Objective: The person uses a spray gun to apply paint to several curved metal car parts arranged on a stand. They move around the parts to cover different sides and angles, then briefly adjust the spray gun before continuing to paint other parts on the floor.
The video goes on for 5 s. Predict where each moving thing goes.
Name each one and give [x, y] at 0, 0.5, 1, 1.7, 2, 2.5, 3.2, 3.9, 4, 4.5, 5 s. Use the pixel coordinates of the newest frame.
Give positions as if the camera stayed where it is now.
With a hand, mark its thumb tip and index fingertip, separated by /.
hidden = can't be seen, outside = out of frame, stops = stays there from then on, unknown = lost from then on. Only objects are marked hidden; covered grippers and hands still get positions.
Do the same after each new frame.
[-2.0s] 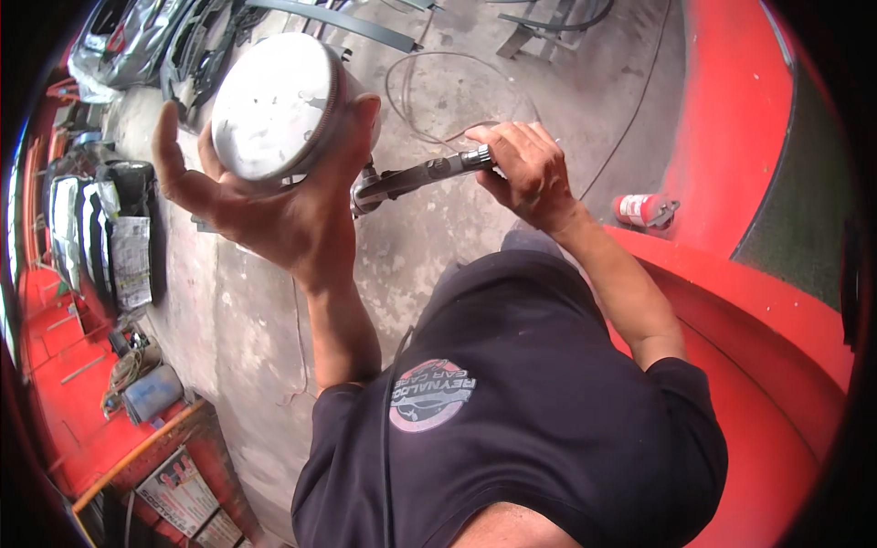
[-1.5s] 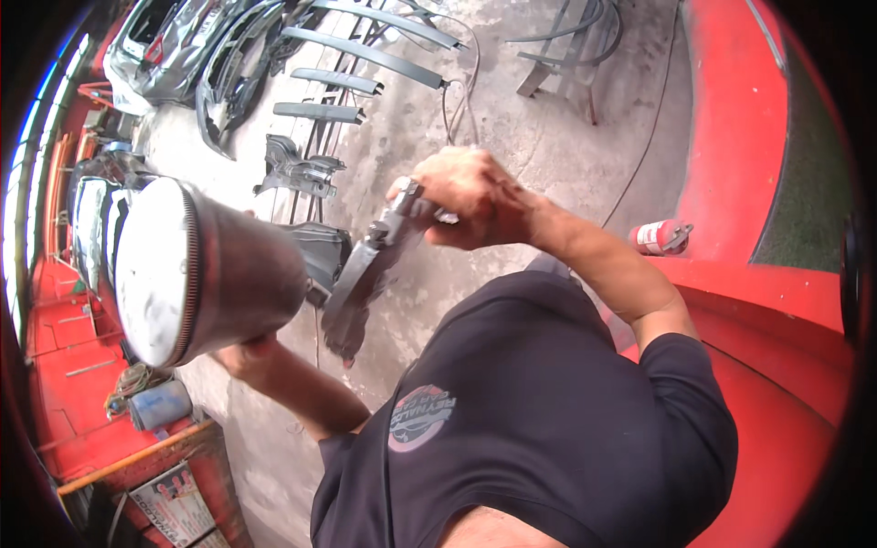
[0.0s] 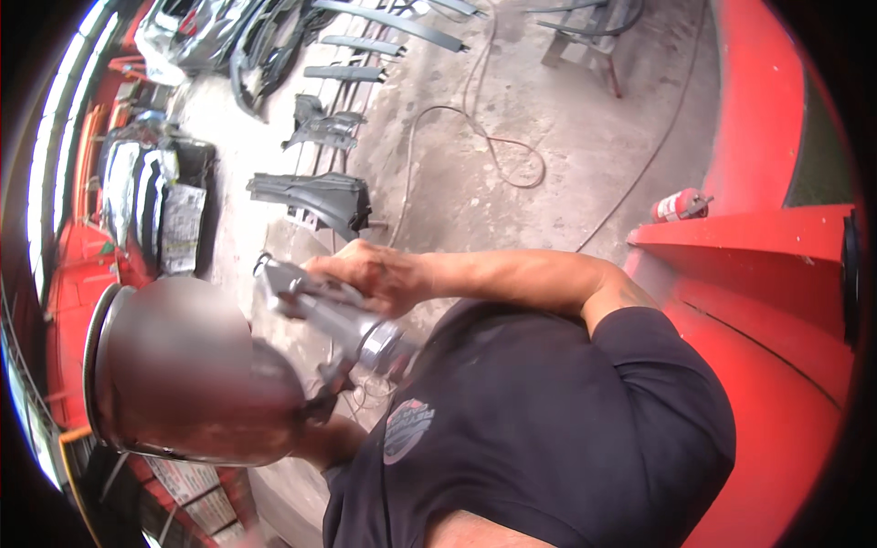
metal spray gun with paint cup: [267, 370] [344, 248] [254, 236] [252, 299] [259, 324] [273, 326] [302, 288] [208, 317] [206, 309] [210, 288] [253, 257]
long air hose: [480, 134] [460, 161] [426, 159] [404, 186] [413, 185] [436, 186] [460, 163] [453, 168] [451, 168] [418, 175] [435, 281]
left hand: [210, 359]/[135, 322] [283, 353]/[179, 253] [227, 293]/[221, 120] [236, 262]/[198, 261] [251, 320]/[190, 312] [247, 379]/[187, 329] [202, 415]/[150, 314] [192, 371]/[152, 224] [190, 319]/[142, 240] [182, 261]/[153, 265] [220, 271]/[173, 264]
right hand: [337, 316]/[308, 279] [354, 319]/[320, 313] [350, 353]/[337, 381] [399, 258]/[367, 241] [402, 250]/[387, 240] [376, 222]/[354, 196] [363, 343]/[346, 341] [348, 419]/[322, 421] [338, 391]/[317, 371] [360, 235]/[319, 216] [369, 173]/[332, 135]

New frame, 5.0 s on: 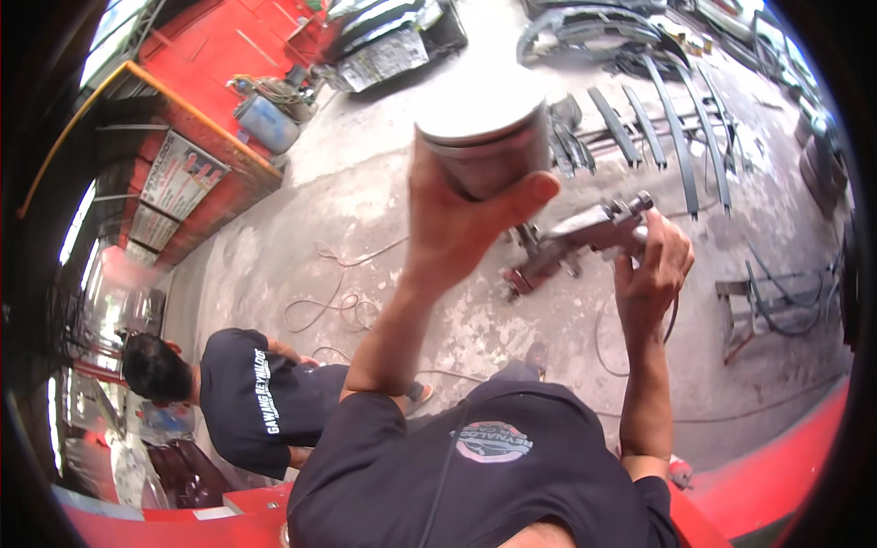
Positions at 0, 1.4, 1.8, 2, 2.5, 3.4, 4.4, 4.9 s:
metal spray gun with paint cup: [528, 192] [536, 176] [374, 103] [353, 100] [363, 95] [718, 250] [802, 349] [814, 370]
long air hose: [610, 359] [639, 291] [560, 336] [565, 371] [618, 405] [741, 389] [801, 412] [802, 439]
left hand: [550, 192]/[488, 115] [531, 10]/[636, 66] outside outside [377, 18]/outside [731, 264]/[730, 229] [801, 338]/[809, 311] [698, 359]/[703, 347]
right hand: [620, 242]/[644, 205] [469, 334]/[434, 329] [565, 368]/[568, 362] [594, 381]/[598, 379] [726, 445]/[725, 444] [671, 308]/[687, 281] [791, 353]/[800, 351] [806, 374]/[805, 376]

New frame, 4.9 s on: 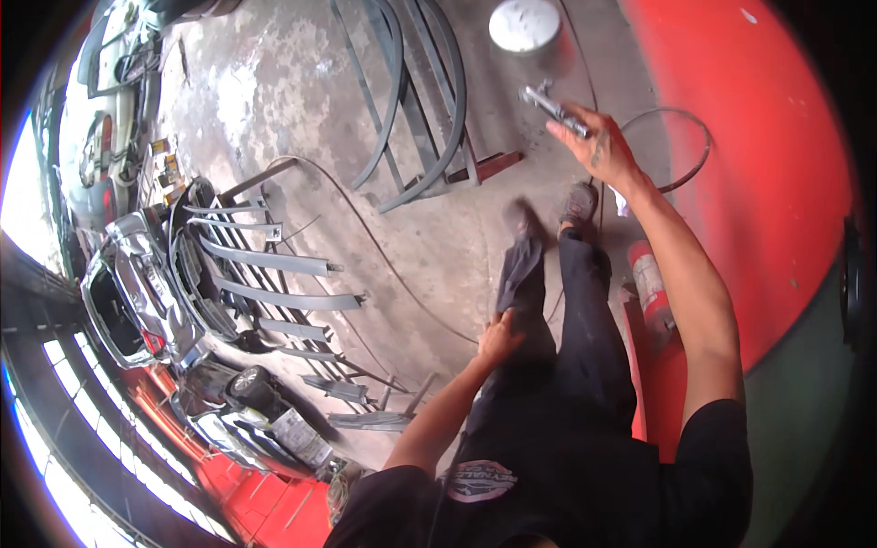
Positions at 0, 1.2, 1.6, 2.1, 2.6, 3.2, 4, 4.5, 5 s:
metal spray gun with paint cup: [540, 71] [470, 44] outside [559, 34] [566, 75] [570, 55] outside outside outside
long air hose: [704, 144] [646, 58] [653, 60] [678, 90] [682, 100] [674, 76] [651, 47] [599, 56] [586, 65]
left hand: [522, 337]/[509, 308] [528, 277]/[520, 268] [555, 171]/[555, 165] [610, 114]/[618, 111] [624, 158]/[628, 156] [579, 184]/[575, 172] [532, 280]/[524, 264] [521, 269]/[514, 259] [521, 268]/[514, 258]
right hand: [553, 128]/[553, 105] [496, 73]/[495, 64] [516, 18]/[520, 16] [567, 65]/[575, 67] [583, 115]/[581, 108] [579, 88]/[578, 76] [542, 15]/[548, 5] outside outside

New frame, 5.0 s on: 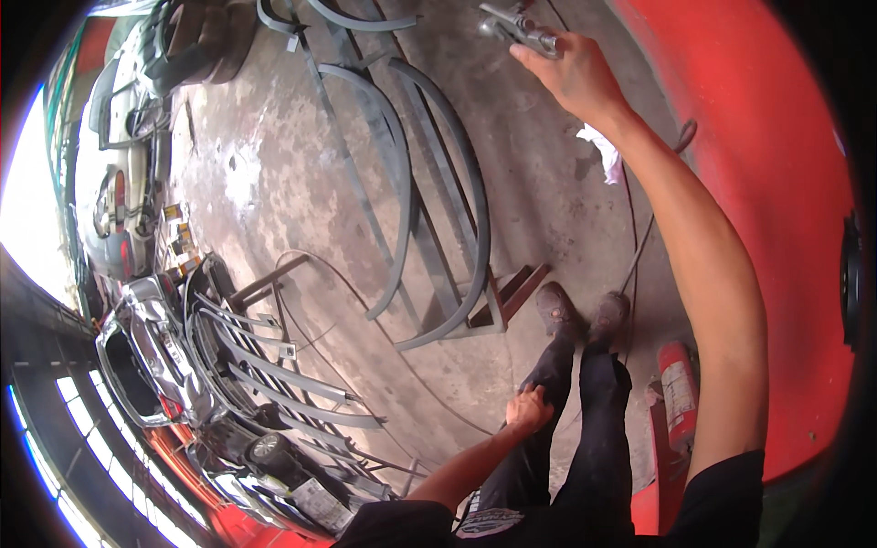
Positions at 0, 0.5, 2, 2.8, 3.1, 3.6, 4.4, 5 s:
metal spray gun with paint cup: [513, 23] [491, 119] outside outside outside outside [447, 91] [488, 135]
long air hose: [650, 226] [619, 246] outside [526, 22] outside outside [621, 46] [663, 217]
left hand: [548, 405]/[541, 392] [555, 400]/[551, 386] [720, 304]/[673, 259] [725, 287]/[675, 246] [727, 285]/[675, 242] [725, 298]/[674, 252] [640, 375]/[617, 333] [576, 434]/[550, 391]
right hand: [518, 52]/[532, 53] [536, 171]/[544, 147] outside [336, 2]/outside outside outside [496, 123]/[495, 111] [492, 199]/[505, 179]

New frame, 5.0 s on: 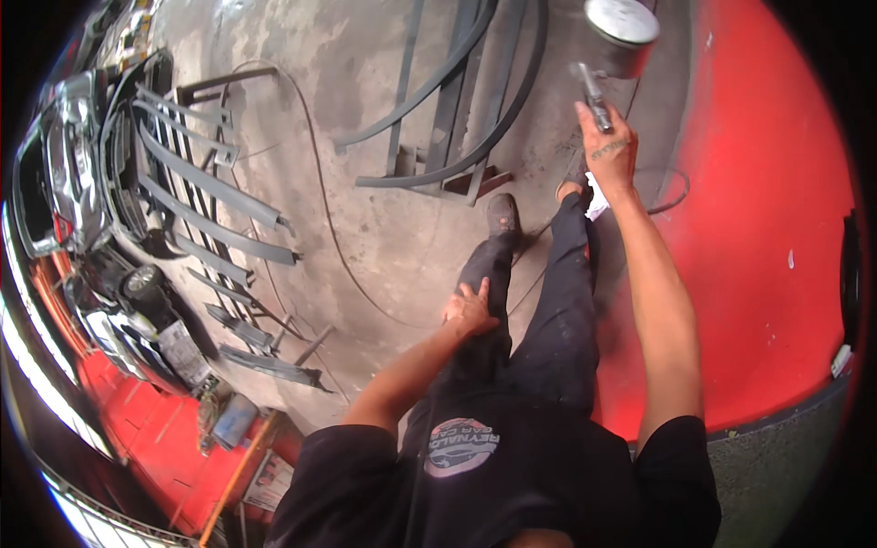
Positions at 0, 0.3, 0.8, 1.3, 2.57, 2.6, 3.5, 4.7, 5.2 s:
metal spray gun with paint cup: [606, 68] [463, 145] [508, 122] [386, 174] [313, 282] [309, 279] [323, 266] [257, 303] [259, 314]
long air hose: [678, 195] [594, 230] [571, 206] [505, 264] [388, 322] [382, 325] [402, 338] [343, 331] [324, 342]
left hand: [497, 324]/[485, 277] [494, 332]/[487, 293] [505, 348]/[494, 312] [457, 373]/[443, 341] [429, 373]/[422, 345] [429, 373]/[423, 345] [439, 376]/[431, 349] [428, 393]/[419, 375] [407, 399]/[399, 378]
right hand: [579, 104]/[589, 99] [462, 199]/[473, 185] [493, 173]/[508, 167] [381, 213]/[394, 205] [329, 315]/[335, 304] [323, 312]/[330, 301] [327, 300]/[337, 288] [276, 327]/[283, 318] [275, 334]/[283, 326]

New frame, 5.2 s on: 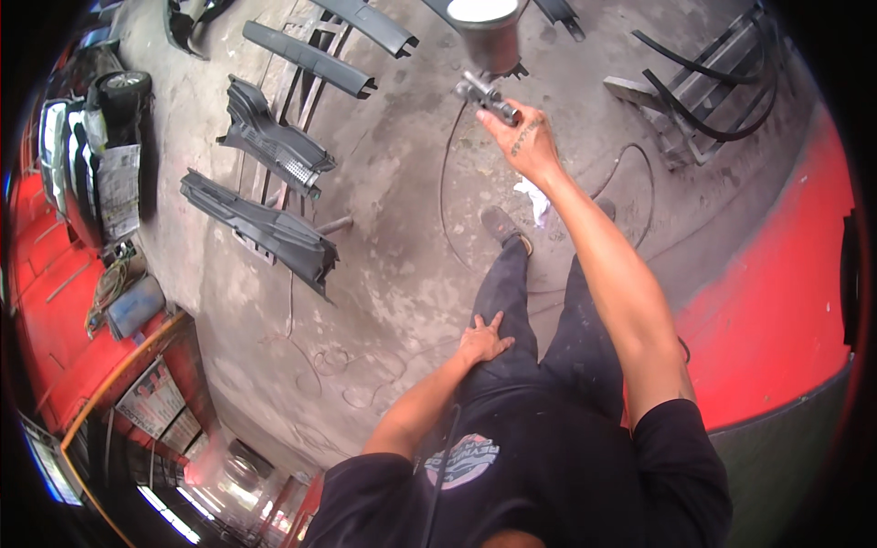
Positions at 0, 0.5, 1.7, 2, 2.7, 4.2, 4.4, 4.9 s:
metal spray gun with paint cup: [486, 66] [426, 116] [305, 110] [285, 106] [253, 85] [211, 51] [208, 50] [223, 62]
long air hose: [641, 171] [613, 176] [366, 223] [354, 192] [335, 150] [346, 86] [351, 68] [336, 77]
left hand: [512, 341]/[498, 310] [512, 340]/[497, 311] [513, 299]/[497, 286] [524, 297]/[510, 288] [529, 281]/[515, 272] [528, 272]/[514, 258] stops
right hand: [484, 114]/[494, 116] [438, 167]/[447, 153] [337, 141]/[340, 127] [318, 125]/[326, 115] [277, 100]/[299, 87] [217, 59]/[227, 48] [210, 57]/[220, 45] [229, 69]/[236, 59]

